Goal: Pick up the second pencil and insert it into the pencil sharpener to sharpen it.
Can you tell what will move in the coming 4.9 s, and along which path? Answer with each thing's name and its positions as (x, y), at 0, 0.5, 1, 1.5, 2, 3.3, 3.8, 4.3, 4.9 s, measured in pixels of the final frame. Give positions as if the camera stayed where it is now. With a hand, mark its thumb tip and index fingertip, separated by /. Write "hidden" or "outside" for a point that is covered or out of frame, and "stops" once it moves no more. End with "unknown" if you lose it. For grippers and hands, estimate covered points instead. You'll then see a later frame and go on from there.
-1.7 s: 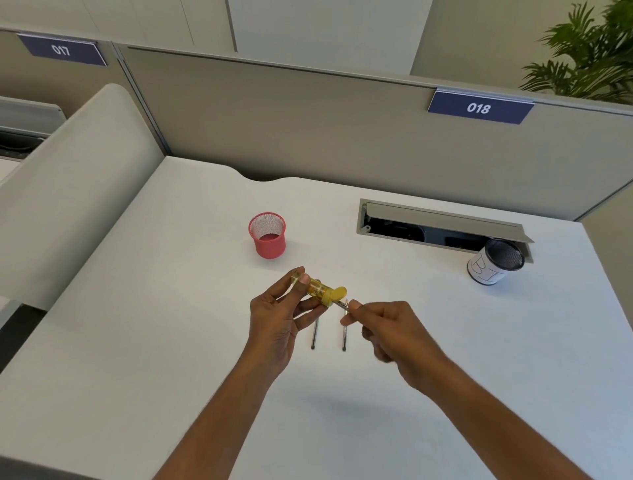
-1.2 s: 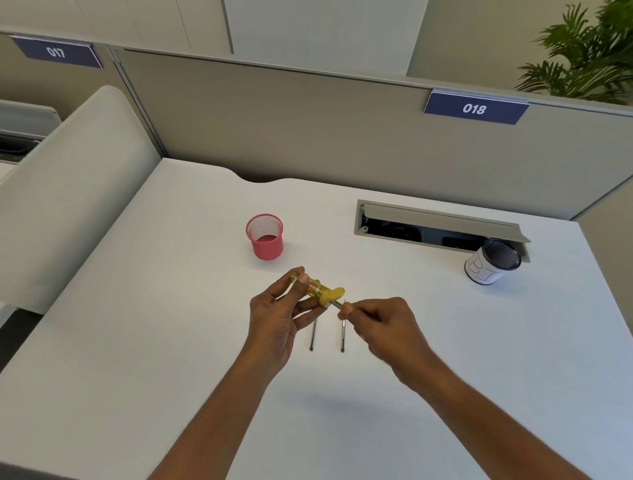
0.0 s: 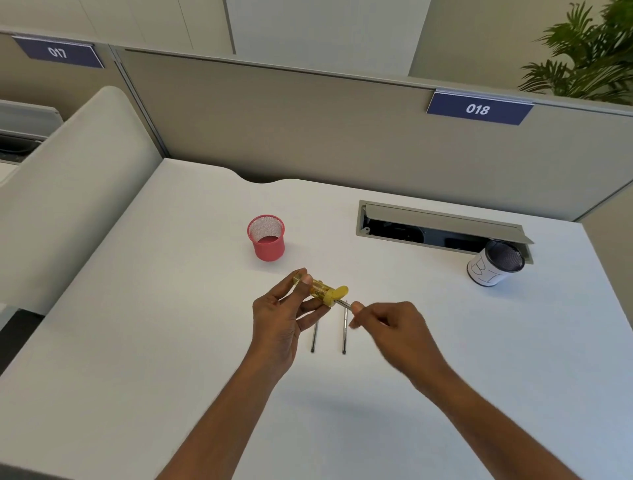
yellow pencil sharpener: (324, 291) (324, 290) (313, 287) (316, 290) (319, 291) (318, 297) (321, 298) (319, 297) (308, 288)
dark striped pencil: (353, 309) (350, 309) (349, 304) (344, 310) (346, 307) (340, 313) (352, 320) (346, 316) (364, 317)
left hand: (308, 280)/(308, 275) (307, 277)/(307, 269) (297, 280)/(299, 274) (302, 278)/(300, 270) (305, 281)/(305, 274) (302, 284)/(302, 275) (307, 287)/(309, 280) (304, 286)/(304, 280) (294, 281)/(298, 277)
right hand: (354, 304)/(353, 323) (351, 300)/(348, 323) (353, 309)/(359, 293) (349, 303)/(344, 326) (351, 313)/(360, 305) (342, 304)/(339, 331) (344, 305)/(344, 315) (341, 314)/(358, 335) (363, 312)/(358, 330)

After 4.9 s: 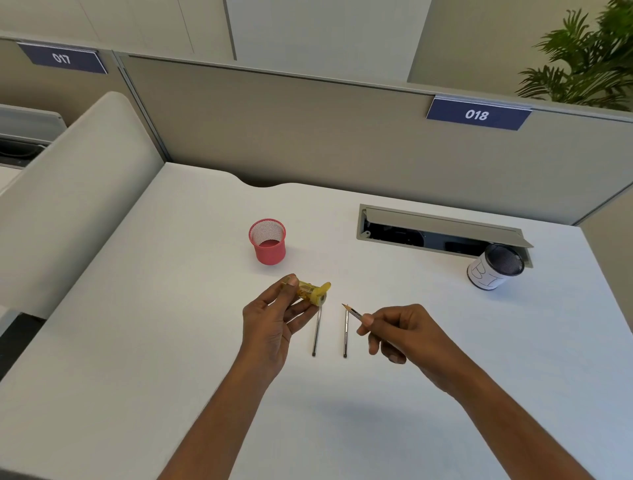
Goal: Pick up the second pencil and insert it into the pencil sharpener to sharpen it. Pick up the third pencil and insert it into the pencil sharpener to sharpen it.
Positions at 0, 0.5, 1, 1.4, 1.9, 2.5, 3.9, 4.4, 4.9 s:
yellow pencil sharpener: (310, 292) (317, 294) (318, 299) (315, 300) (319, 301) (314, 302) (294, 301) (291, 305) (300, 300)
dark striped pencil: (366, 321) (371, 332) (369, 330) (372, 320) (362, 334) (358, 321) (359, 335) stops
dark striped pencil: (316, 330) (316, 330) (316, 330) (316, 330) (316, 330) (316, 330) (316, 330) (319, 325) (350, 297)
left hand: (296, 284)/(300, 281) (303, 287)/(306, 282) (304, 291)/(307, 284) (301, 293)/(305, 287) (303, 294)/(306, 287) (299, 294)/(302, 287) (279, 293)/(282, 287) (275, 297)/(278, 291) (285, 292)/(288, 287)
right hand: (365, 316)/(360, 334) (366, 320)/(358, 313) (362, 320)/(364, 311) (370, 311)/(372, 305) (360, 327)/(359, 324) (359, 329)/(360, 336) (315, 319)/(327, 320) (322, 335)/(324, 336) (353, 309)/(357, 313)

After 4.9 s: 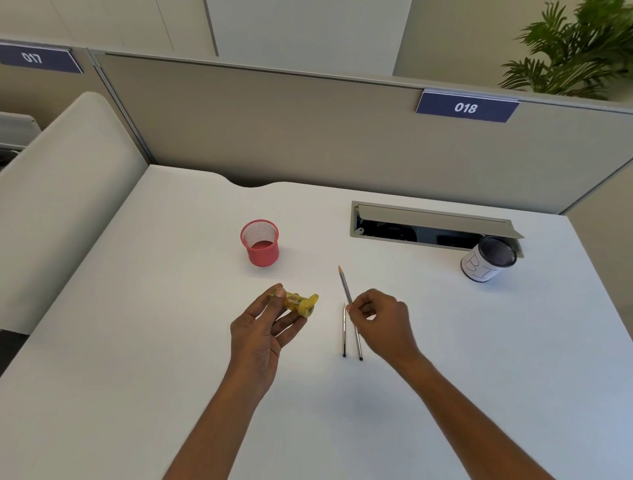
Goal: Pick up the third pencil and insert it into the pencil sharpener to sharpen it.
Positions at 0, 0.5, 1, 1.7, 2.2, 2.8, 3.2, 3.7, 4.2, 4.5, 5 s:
yellow pencil sharpener: (298, 303) (315, 296) (328, 300) (338, 300) (340, 308) (333, 307) (331, 305) (335, 307) (326, 291) stops
dark striped pencil: (349, 298) (391, 328) (397, 341) (391, 328) (381, 341) (371, 337) (366, 332) (369, 337) (363, 314) stops
left hand: (282, 296)/(284, 290) (301, 288)/(302, 281) (312, 292)/(313, 285) (316, 291)/(320, 283) (318, 294)/(319, 282) (311, 294)/(313, 284) (309, 293)/(311, 284) (314, 292)/(315, 280) (305, 282)/(308, 273) stops
right hand: (351, 309)/(356, 313) (394, 332)/(382, 323) (396, 340)/(382, 327) (404, 335)/(391, 308) (375, 321)/(370, 344) (366, 315)/(359, 333) (366, 333)/(368, 319) (360, 317)/(356, 343) (373, 312)/(371, 298) (359, 297)/(353, 319) (362, 310)/(370, 306)

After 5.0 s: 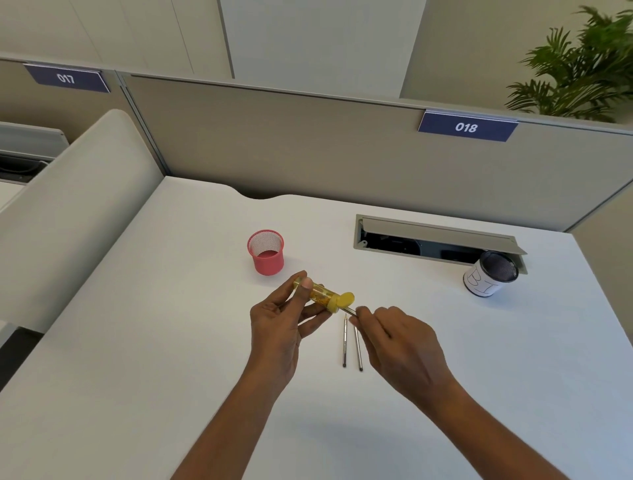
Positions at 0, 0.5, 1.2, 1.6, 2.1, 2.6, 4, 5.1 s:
dark striped pencil: (355, 315) (349, 321) (350, 326) (353, 321) (362, 332) (351, 324) (350, 320) (355, 326)
right hand: (359, 316)/(368, 314) (349, 312)/(346, 333) (350, 317)/(345, 340) (354, 326)/(361, 331) (344, 322)/(347, 321) (351, 315)/(348, 339) (355, 322)/(363, 316) (349, 320)/(347, 334)

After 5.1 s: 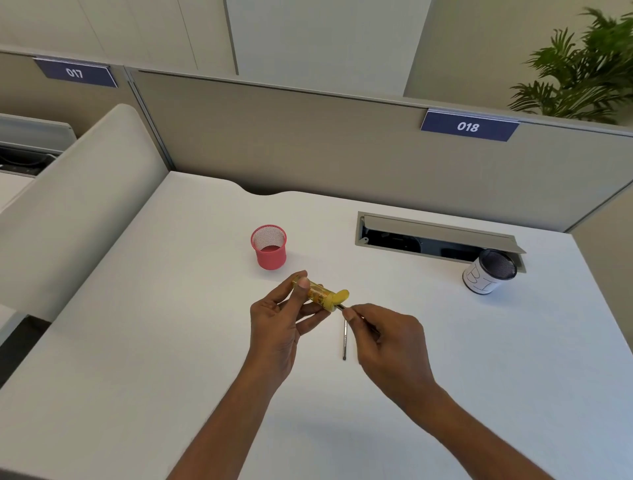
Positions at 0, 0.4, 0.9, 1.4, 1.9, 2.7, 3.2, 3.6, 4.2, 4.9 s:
yellow pencil sharpener: (323, 295) (325, 297) (324, 295) (324, 296) (324, 301) (327, 304) (331, 309) (327, 302) (312, 292) (315, 291)
dark striped pencil: (356, 316) (348, 315) (353, 313) (359, 318) (347, 320) (358, 326) (364, 340) (355, 322) (374, 330) (372, 316)
left hand: (304, 284)/(308, 276) (305, 284)/(309, 276) (304, 285)/(309, 278) (302, 285)/(307, 277) (302, 289)/(307, 279) (305, 292)/(311, 283) (311, 294)/(318, 285) (308, 290)/(314, 282) (294, 282)/(301, 276) (298, 282)/(305, 275)
right hand: (350, 310)/(348, 324) (349, 308)/(345, 326) (358, 314)/(365, 326) (342, 321)/(350, 320) (347, 312)/(345, 340) (349, 317)/(350, 338) (355, 323)/(356, 350) (355, 329)/(368, 324) (365, 314)/(361, 343) (372, 317)/(357, 319)

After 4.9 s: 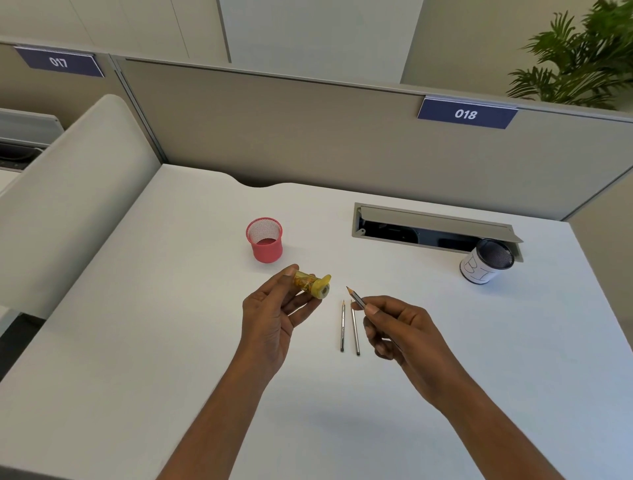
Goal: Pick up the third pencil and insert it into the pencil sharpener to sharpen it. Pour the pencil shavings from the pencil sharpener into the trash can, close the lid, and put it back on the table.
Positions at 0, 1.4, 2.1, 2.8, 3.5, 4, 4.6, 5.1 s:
yellow pencil sharpener: (311, 284) (302, 290) (293, 295) (294, 299) (296, 297) (300, 296) (321, 291) (326, 285)
dark striped pencil: (368, 309) (361, 313) (336, 320) (333, 314) (333, 320) stops
left hand: (293, 275)/(300, 269) (285, 281)/(289, 277) (276, 286)/(280, 281) (276, 290)/(280, 285) (278, 290)/(283, 285) (283, 290)/(289, 286) (305, 284)/(310, 282) (309, 281)/(310, 277)
right hand: (369, 310)/(353, 312) (356, 308)/(358, 305) (337, 322)/(334, 323) (334, 317)/(335, 325) (333, 328)/(336, 334) (332, 316)/(333, 317) (325, 301)/(325, 273) (348, 299)/(349, 276)

